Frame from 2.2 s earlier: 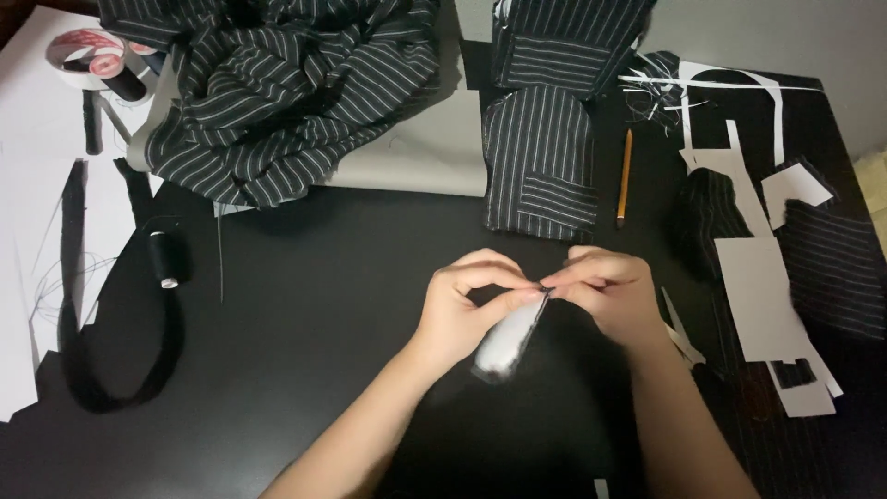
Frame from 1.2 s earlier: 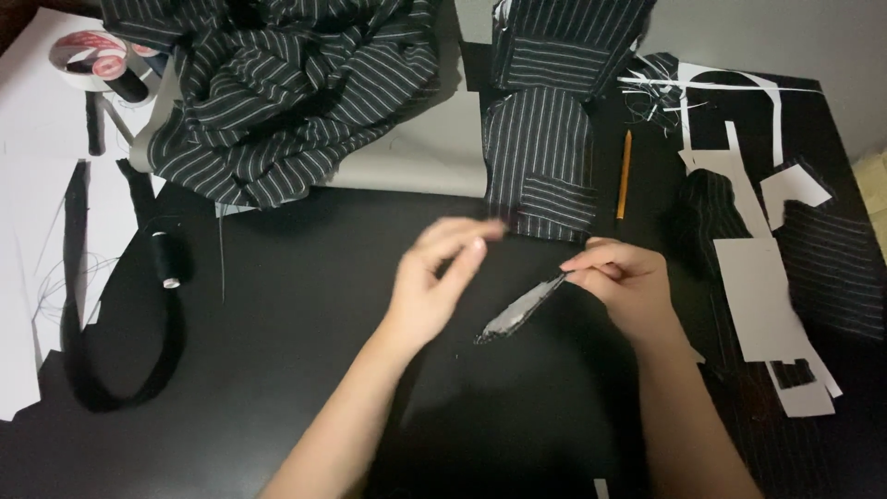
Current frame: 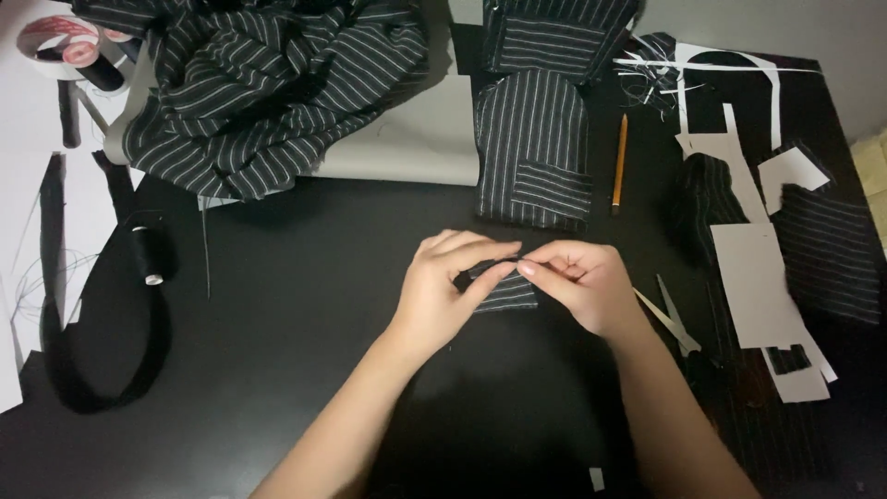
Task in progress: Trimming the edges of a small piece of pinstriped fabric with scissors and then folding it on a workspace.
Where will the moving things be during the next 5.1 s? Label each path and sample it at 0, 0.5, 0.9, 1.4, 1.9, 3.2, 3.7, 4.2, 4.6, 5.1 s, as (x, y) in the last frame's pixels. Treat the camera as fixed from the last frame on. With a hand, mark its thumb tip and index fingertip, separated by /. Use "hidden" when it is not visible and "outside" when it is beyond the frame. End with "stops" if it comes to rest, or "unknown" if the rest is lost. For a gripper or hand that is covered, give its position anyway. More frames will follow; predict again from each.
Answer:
small pinstriped fabric piece with white backing: (502, 288) (504, 296) (491, 286) (496, 284) (498, 284) (503, 263) (504, 260) (504, 257) (499, 260) (522, 342)
left hand: (511, 267)/(518, 247) (507, 264)/(511, 255) (489, 254)/(490, 246) (493, 255)/(494, 248) (497, 256)/(497, 249) (504, 260)/(505, 255) (510, 261)/(507, 249) (502, 259)/(504, 248) (492, 252)/(499, 246) (538, 302)/(544, 296)
right hand: (518, 269)/(515, 267) (524, 264)/(521, 259) (535, 293)/(550, 285) (534, 263)/(528, 257) (531, 272)/(519, 267) (521, 267)/(512, 266) (516, 265)/(513, 264) (513, 265)/(505, 273) (533, 245)/(538, 229) (605, 223)/(607, 234)

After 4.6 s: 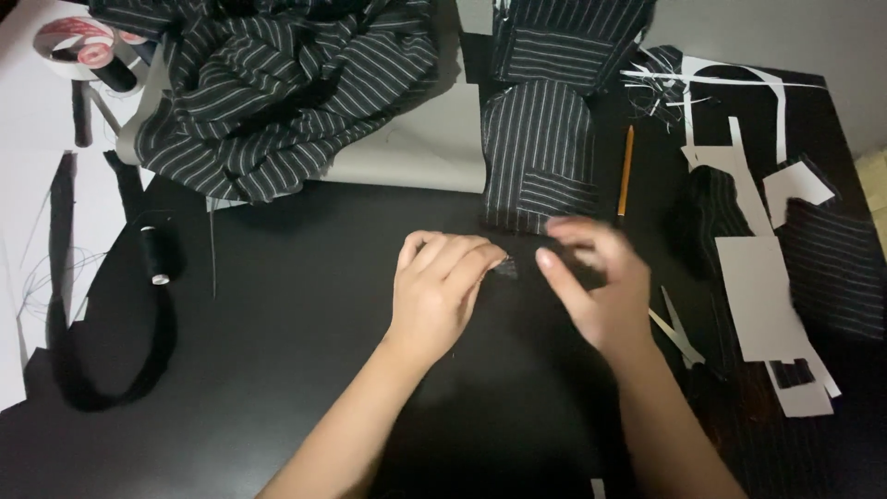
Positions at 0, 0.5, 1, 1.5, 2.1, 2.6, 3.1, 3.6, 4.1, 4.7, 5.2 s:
small pinstriped fabric piece with white backing: (503, 268) (524, 351) (512, 368) (499, 299) (495, 305) (493, 293) (484, 329) (438, 350) (494, 328) (504, 310) (497, 337)
left hand: (496, 260)/(503, 254) (541, 311)/(547, 305) (544, 325)/(549, 321) (489, 255)/(484, 255) (492, 257)/(486, 260) (483, 251)/(483, 249) (515, 279)/(524, 280) (487, 308)/(492, 318) (516, 309)/(523, 287) (539, 316)/(534, 293) outside
right hand: (537, 253)/(542, 238) (609, 233)/(610, 244) (790, 230)/(784, 251) (517, 318)/(543, 321) (565, 259)/(569, 260) (526, 292)/(527, 283) (646, 230)/(662, 229) (808, 231)/(809, 242) unknown

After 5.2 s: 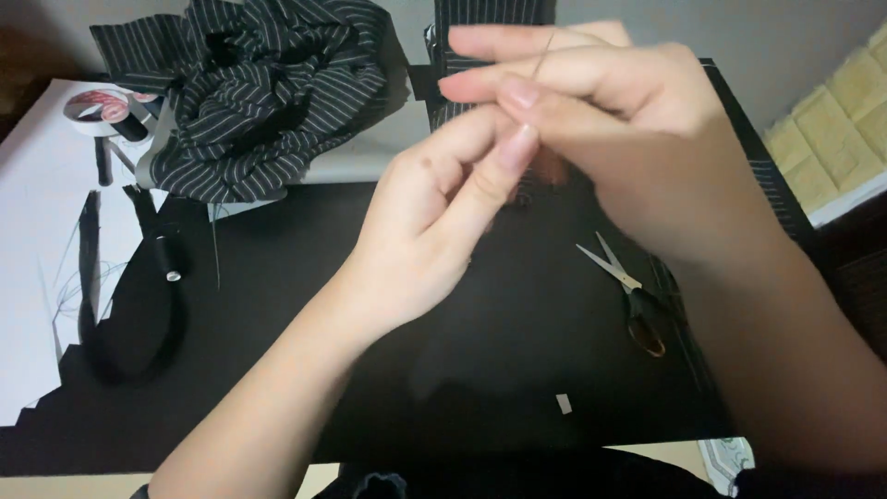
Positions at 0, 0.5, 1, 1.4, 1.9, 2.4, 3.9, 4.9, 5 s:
small pinstriped fabric piece with white backing: (448, 242) (436, 227) stops
scissors with orange and black handles: (631, 284) (631, 284) (638, 287) (624, 333) (462, 340) (488, 305) (556, 251) stops
sewing needle with black thread: (542, 58) hidden hidden hidden hidden hidden (349, 222) stops
left hand: (521, 136)/(529, 185) (59, 244)/(129, 267) outside/(34, 355) outside/(51, 358) (8, 383)/(24, 407) (21, 320)/(50, 327) (460, 251)/(466, 248) (471, 249)/(472, 247) (470, 248)/(471, 247)
right hand: (504, 97)/(462, 89) (647, 321)/(667, 303) (651, 335)/(677, 305) (612, 364)/(606, 370) (474, 346)/(468, 403) (505, 331)/(497, 370) (479, 260)/(475, 254) (482, 254)/(478, 254) (484, 253)/(480, 254)

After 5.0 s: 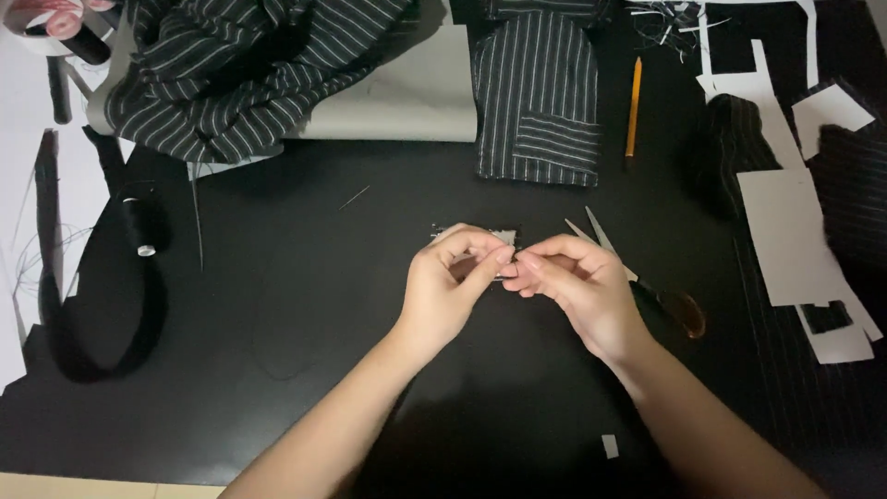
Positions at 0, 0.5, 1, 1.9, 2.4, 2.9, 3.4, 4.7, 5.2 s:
left hand: (510, 255)/(510, 251) (510, 259)/(509, 258) (505, 254)/(503, 254) (515, 265)/(513, 261) (513, 273)/(512, 269) (511, 266)/(510, 263) (523, 274)/(520, 263) (516, 263)/(512, 258) (513, 267)/(519, 271)
right hand: (526, 259)/(520, 257) (515, 265)/(509, 264) (524, 255)/(516, 258) (520, 262)/(521, 254) (525, 265)/(527, 264) (529, 264)/(528, 262) (538, 251)/(532, 250) (520, 269)/(517, 224) (521, 266)/(518, 224)

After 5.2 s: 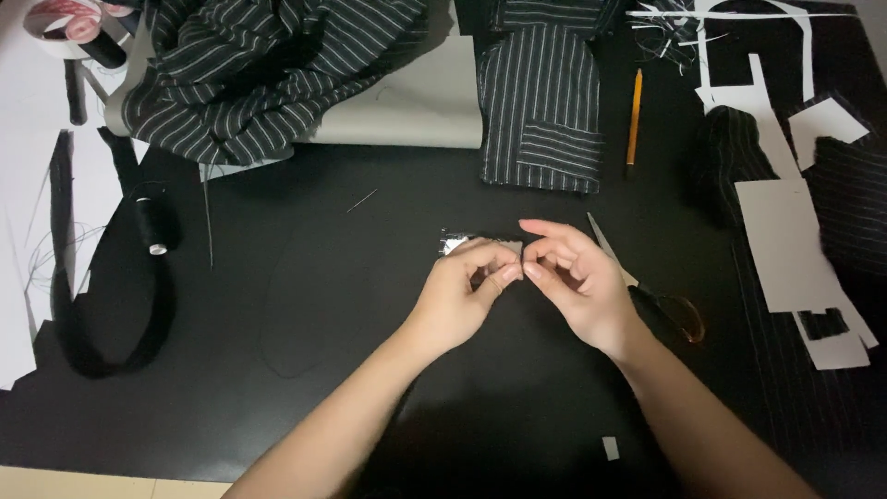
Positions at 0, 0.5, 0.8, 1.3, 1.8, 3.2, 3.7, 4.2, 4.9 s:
small pinstriped fabric piece with white backing: (481, 251) (481, 251) (481, 251) (481, 251) (481, 251) (502, 280) (500, 282) (502, 287) (492, 281)
scissors with orange and black handles: (632, 281) (632, 281) (632, 281) (632, 281) (632, 281) (646, 335) (562, 339) (553, 313) (705, 327)
left hand: (517, 269)/(523, 273) (518, 262)/(523, 271) (516, 258)/(520, 271) (510, 260)/(506, 270) (496, 262)/(493, 267) (505, 244)/(509, 243) (505, 246)/(511, 242) (507, 246)/(512, 241) (471, 280)/(495, 228)
right hand: (525, 268)/(522, 227) (521, 269)/(517, 251) (523, 275)/(518, 263) (555, 260)/(552, 256) (570, 263)/(568, 262) (674, 401)/(674, 365) (599, 349)/(572, 414) (588, 319)/(572, 375) (666, 339)/(696, 336)

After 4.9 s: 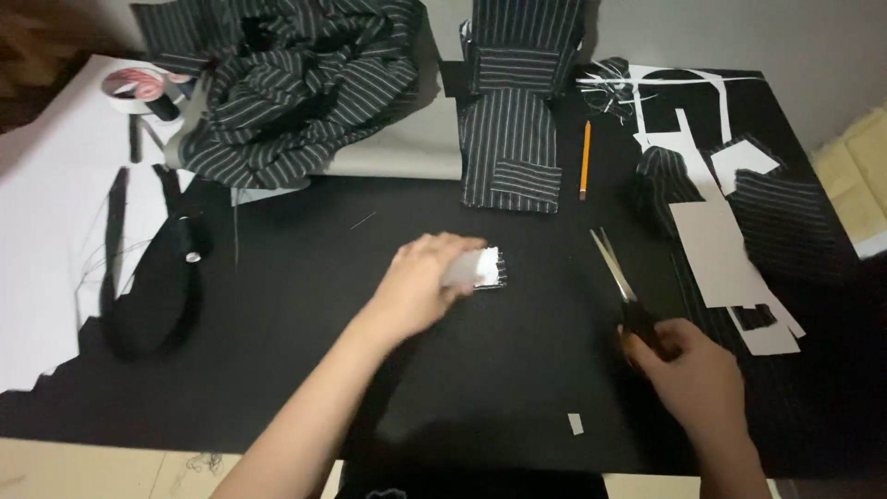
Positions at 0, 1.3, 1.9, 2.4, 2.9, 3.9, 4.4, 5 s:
small pinstriped fabric piece with white backing: (477, 268) (489, 250) (488, 249) (509, 267) (486, 245) (437, 210) (483, 222) (490, 246)
scissors with orange and black handles: (629, 299) (620, 250) (605, 237) (564, 262) (606, 228) (514, 255) (587, 247) (595, 236)
left hand: (465, 291)/(483, 249) (497, 249)/(496, 257) (495, 252)/(489, 264) (516, 270)/(510, 279) (491, 249)/(489, 256) (446, 217)/(446, 230) (495, 241)/(492, 250) (498, 252)/(493, 257)
right hand: (620, 336)/(650, 341) (537, 243)/(557, 241) (538, 238)/(553, 241) (523, 251)/(539, 253) (540, 245)/(551, 256) (534, 284)/(547, 272) (525, 253)/(545, 252) (524, 249)/(549, 253)

